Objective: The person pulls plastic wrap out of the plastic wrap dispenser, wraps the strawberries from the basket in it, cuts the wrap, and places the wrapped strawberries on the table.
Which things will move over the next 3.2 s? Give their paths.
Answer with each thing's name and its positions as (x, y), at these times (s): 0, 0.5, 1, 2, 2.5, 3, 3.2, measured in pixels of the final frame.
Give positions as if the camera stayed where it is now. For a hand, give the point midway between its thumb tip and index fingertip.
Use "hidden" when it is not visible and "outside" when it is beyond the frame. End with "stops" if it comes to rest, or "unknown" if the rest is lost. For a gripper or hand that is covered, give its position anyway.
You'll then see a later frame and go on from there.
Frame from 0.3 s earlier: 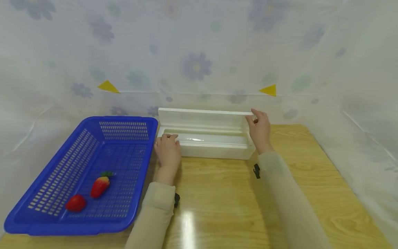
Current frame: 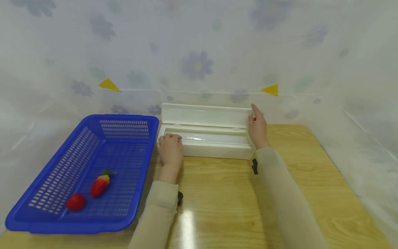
left hand: (182, 139) (179, 138) (178, 137) (177, 129) (175, 123) (172, 118) (170, 122)
right hand: (253, 109) (251, 118) (245, 139) (249, 126) (254, 120) (261, 114) (263, 113)

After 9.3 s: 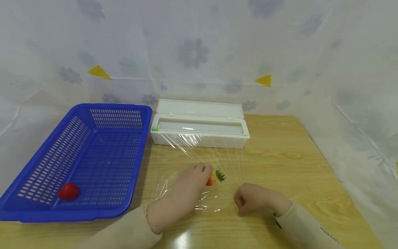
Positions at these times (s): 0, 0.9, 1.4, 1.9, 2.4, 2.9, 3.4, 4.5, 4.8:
clear plastic wrap sheet: (200, 171) (200, 171) (200, 171) (203, 167) (203, 163) (202, 160) stops
strawberry with green leaves: (212, 178) (205, 176) (202, 174) stops
left hand: (206, 177) (201, 174) (195, 195) (181, 196) (182, 181) (184, 169) (186, 164) (199, 170) (195, 173)
right hand: (244, 212) (245, 211) (242, 207) (242, 202) (242, 184) (235, 167) (234, 167) (222, 166) (210, 172)

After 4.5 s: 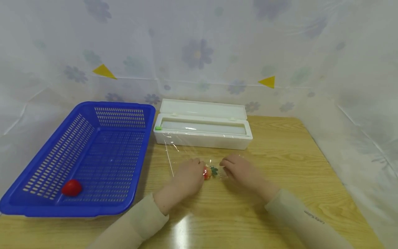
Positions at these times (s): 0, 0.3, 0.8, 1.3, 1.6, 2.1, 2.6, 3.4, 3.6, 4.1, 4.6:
clear plastic wrap sheet: (204, 158) (205, 158) (204, 157) (204, 157) (204, 155) (205, 152) (204, 150) (205, 150) (205, 150) (205, 147) (205, 146)
strawberry with green leaves: (206, 172) (205, 172) (201, 171) (201, 171) (202, 168) (206, 163) (205, 159) (204, 157) (204, 157) (205, 155) (204, 152)
left hand: (201, 170) (196, 173) (190, 174) (190, 171) (191, 168) (197, 164) (196, 161) (193, 153) stops
right hand: (224, 167) (211, 172) (209, 173) (210, 170) (210, 167) (212, 161) unknown

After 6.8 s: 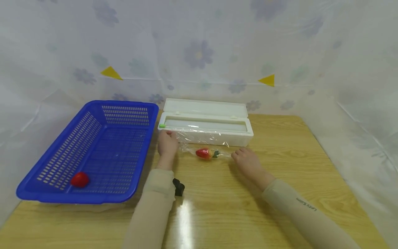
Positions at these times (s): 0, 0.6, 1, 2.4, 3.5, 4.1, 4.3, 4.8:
clear plastic wrap sheet: (206, 147) (206, 147) (206, 148) hidden (194, 148) (203, 149) stops
green sliding cutter: (162, 126) (162, 126) (162, 126) (162, 126) (174, 126) (204, 128) (209, 129) (233, 130)
right hand: (238, 158) (238, 158) (238, 158) (184, 124) (177, 127) (205, 129) (212, 129) (236, 131)

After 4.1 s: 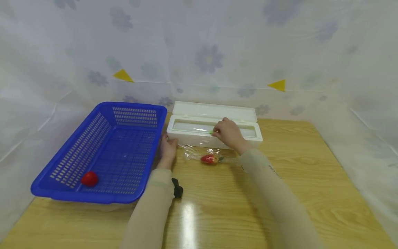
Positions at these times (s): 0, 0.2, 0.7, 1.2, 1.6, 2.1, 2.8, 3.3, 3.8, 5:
clear plastic wrap sheet: (210, 154) (210, 154) (213, 154) (213, 155) (213, 156) (213, 155) (215, 163) (218, 166) (215, 165) (214, 170)
strawberry with green leaves: (210, 159) (210, 159) (210, 159) (210, 159) (210, 159) (210, 159) (211, 165) (213, 166) (214, 164) (214, 170)
green sliding cutter: (212, 133) (217, 133) (242, 135) (255, 137) stops
left hand: (174, 137) (174, 137) (174, 137) (174, 137) (174, 136) (177, 142) (190, 149) (209, 157) (208, 164) (207, 166)
right hand: (213, 134) (220, 134) (245, 137) (259, 138) (260, 138) (250, 141) (248, 160) (237, 158) (222, 163) (217, 166)

